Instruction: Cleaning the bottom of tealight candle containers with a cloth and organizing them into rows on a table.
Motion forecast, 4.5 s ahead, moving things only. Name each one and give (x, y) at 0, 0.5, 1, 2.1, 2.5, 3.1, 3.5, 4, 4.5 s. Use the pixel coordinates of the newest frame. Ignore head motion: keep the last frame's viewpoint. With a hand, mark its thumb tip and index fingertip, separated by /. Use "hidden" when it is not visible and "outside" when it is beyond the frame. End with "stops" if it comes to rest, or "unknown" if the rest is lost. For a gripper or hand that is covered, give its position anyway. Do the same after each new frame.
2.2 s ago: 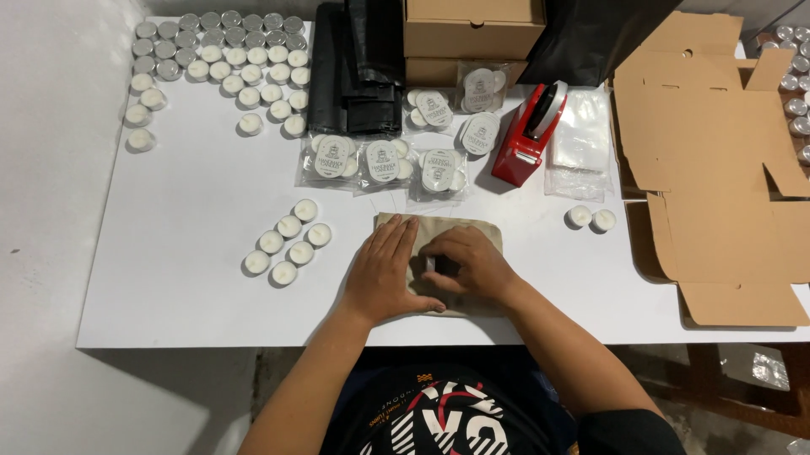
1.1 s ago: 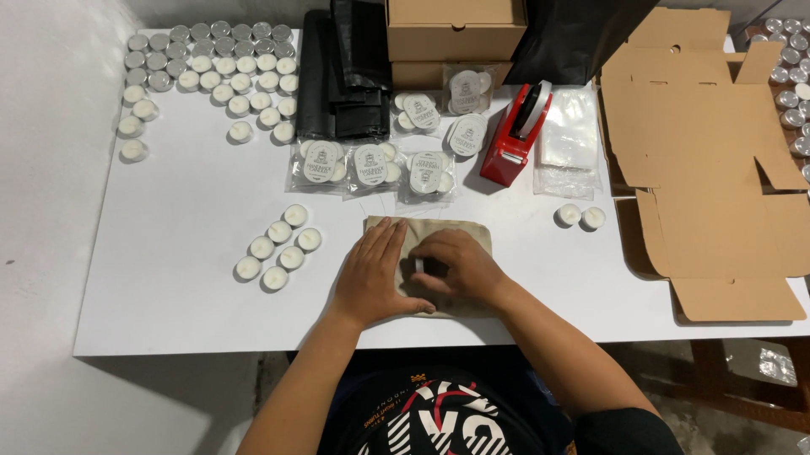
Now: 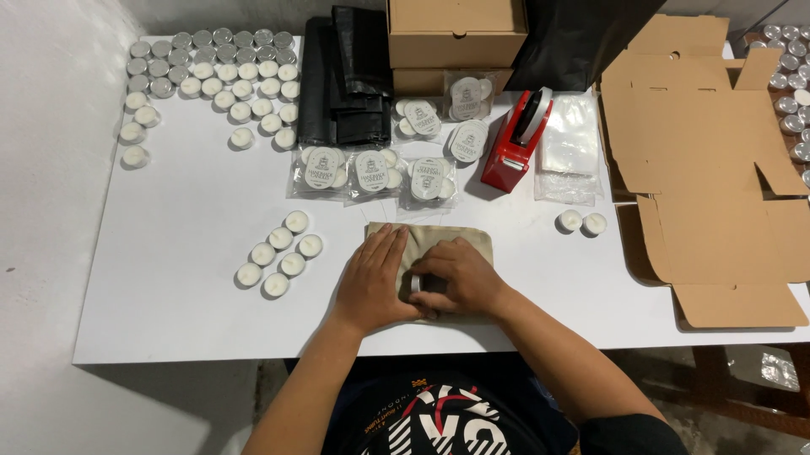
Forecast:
white tealight candle in metal cup: (416, 283) (418, 276) (422, 262) (423, 263) (426, 261) (417, 262) (419, 264) (420, 272) (421, 282)
right hand: (409, 299)/(411, 273) (412, 287)/(411, 264) (417, 270)/(418, 250) (418, 272)/(417, 253) (427, 254)/(423, 249) (421, 262)/(416, 252) (416, 270)/(412, 253) (416, 278)/(410, 261) (411, 295)/(411, 275)

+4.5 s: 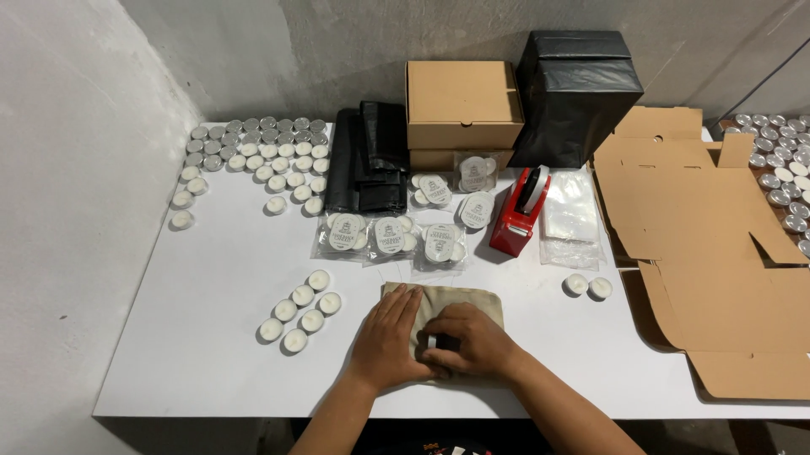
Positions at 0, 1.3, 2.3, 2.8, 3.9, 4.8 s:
white tealight candle in metal cup: (433, 341) (436, 322) (432, 338) (436, 317) (425, 332) (435, 326)
right hand: (423, 354)/(423, 334) (430, 330)/(427, 310) (426, 349)/(425, 327) (434, 327)/(434, 305) (421, 344)/(424, 319) (432, 342)/(429, 317)

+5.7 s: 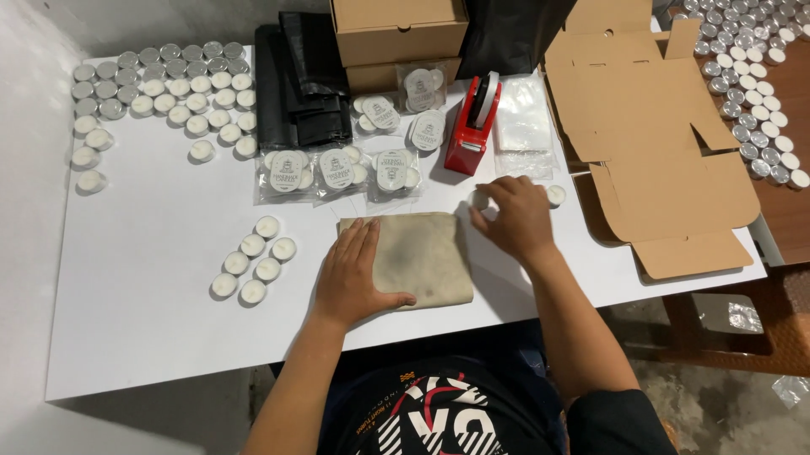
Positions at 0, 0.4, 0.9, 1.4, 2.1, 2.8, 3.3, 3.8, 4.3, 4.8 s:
white tealight candle in metal cup: (480, 198) (502, 196) stops
white tealight candle in metal cup: (253, 292) (253, 292) (254, 296) (386, 263) (408, 238) (411, 229) (397, 266) (413, 230) (397, 272) (412, 234)
left hand: (416, 302)/(375, 225) (407, 292)/(370, 231) (264, 300)/(252, 289) (387, 278)/(389, 260) (406, 301)/(372, 249) (405, 301)/(369, 246) (403, 303)/(368, 246) (405, 300)/(369, 245) (400, 304)/(369, 246) (407, 301)/(369, 246)
right hand: (474, 210)/(479, 191) (498, 203)/(498, 184) (494, 202)/(492, 192) (424, 258)/(412, 236) (407, 254)/(402, 231) (411, 243)/(407, 222) (393, 282)/(386, 260) (408, 244)/(407, 222) (388, 286)/(385, 265) (410, 246)/(405, 224)

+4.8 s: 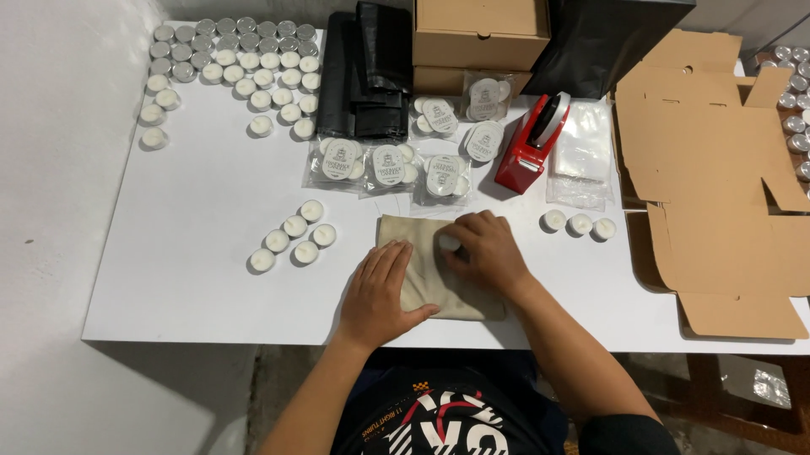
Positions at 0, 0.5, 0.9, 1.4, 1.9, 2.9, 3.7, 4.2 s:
white tealight candle in metal cup: (449, 241) (433, 274) (440, 252) (441, 252) (437, 251) (436, 253) (529, 216) (524, 216)
left hand: (437, 309)/(409, 247) (435, 309)/(410, 248) (439, 309)/(411, 247) (438, 309)/(412, 248) (440, 307)/(412, 247) (438, 307)/(412, 247) (419, 290)/(401, 252) (317, 275)/(307, 259)
right hand: (447, 254)/(446, 231) (429, 289)/(433, 263) (434, 264)/(437, 238) (433, 261)/(434, 243) (437, 256)/(436, 242) (434, 261)/(431, 243) (523, 226)/(530, 216) (486, 275)/(489, 259)

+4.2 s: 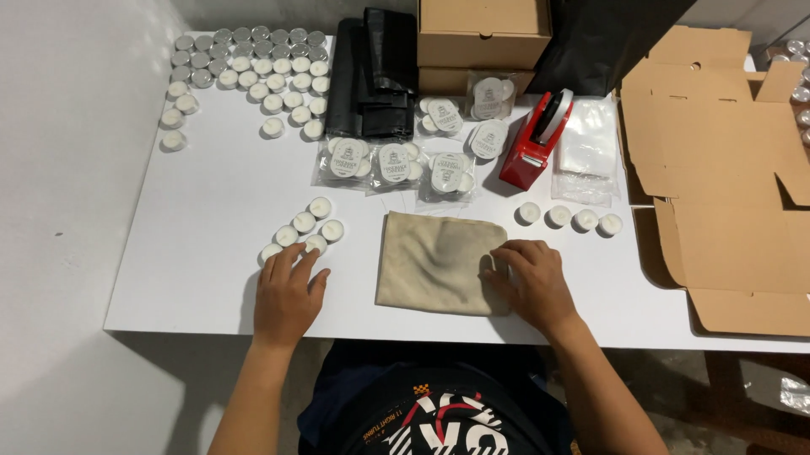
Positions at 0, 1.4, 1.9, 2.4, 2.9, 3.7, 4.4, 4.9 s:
white tealight candle in metal cup: (315, 245) (446, 269) (451, 257) (457, 241) (449, 248) (447, 252) (444, 272) (445, 267)
left hand: (325, 269)/(315, 254) (452, 304)/(428, 231) (456, 305)/(428, 229) (459, 304)/(427, 229) (463, 304)/(428, 228) (464, 307)/(428, 231) (460, 307)/(427, 233) (457, 306)/(427, 232)
right hand: (491, 271)/(494, 255) (443, 281)/(440, 259) (447, 271)/(446, 248) (455, 254)/(454, 231) (446, 261)/(443, 236) (444, 265)/(445, 239) (435, 283)/(439, 261) (436, 280)/(441, 258)

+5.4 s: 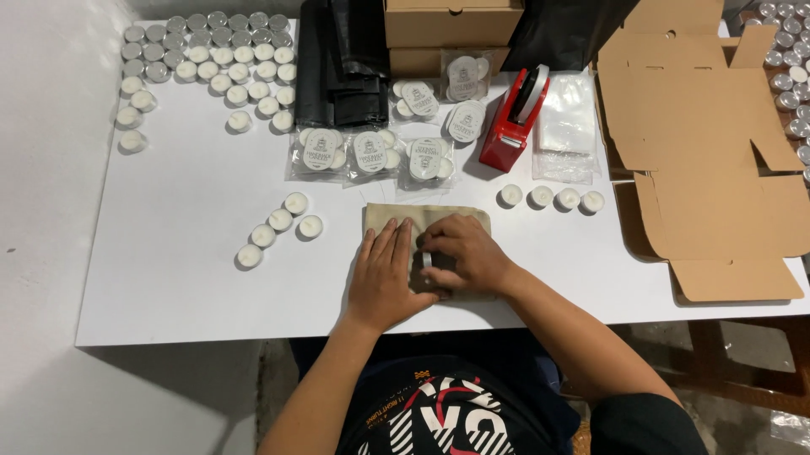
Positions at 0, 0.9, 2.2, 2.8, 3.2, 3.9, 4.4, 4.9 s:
white tealight candle in metal cup: (428, 260) (426, 240) (429, 261) (428, 263) (604, 217) (614, 201) (611, 202) (607, 204)
left hand: (444, 297)/(409, 224) (450, 295)/(410, 222) (447, 297)/(409, 223) (444, 296)/(409, 222) (451, 296)/(411, 226) (453, 296)/(411, 226) (449, 293)/(412, 228) (273, 154)/(268, 137)
right hand: (419, 274)/(421, 250) (423, 251)/(425, 227) (421, 274)/(422, 253) (423, 275)/(422, 251) (589, 223)/(602, 201) (615, 215)/(618, 188) (555, 227)/(560, 204) (473, 263)/(474, 242)

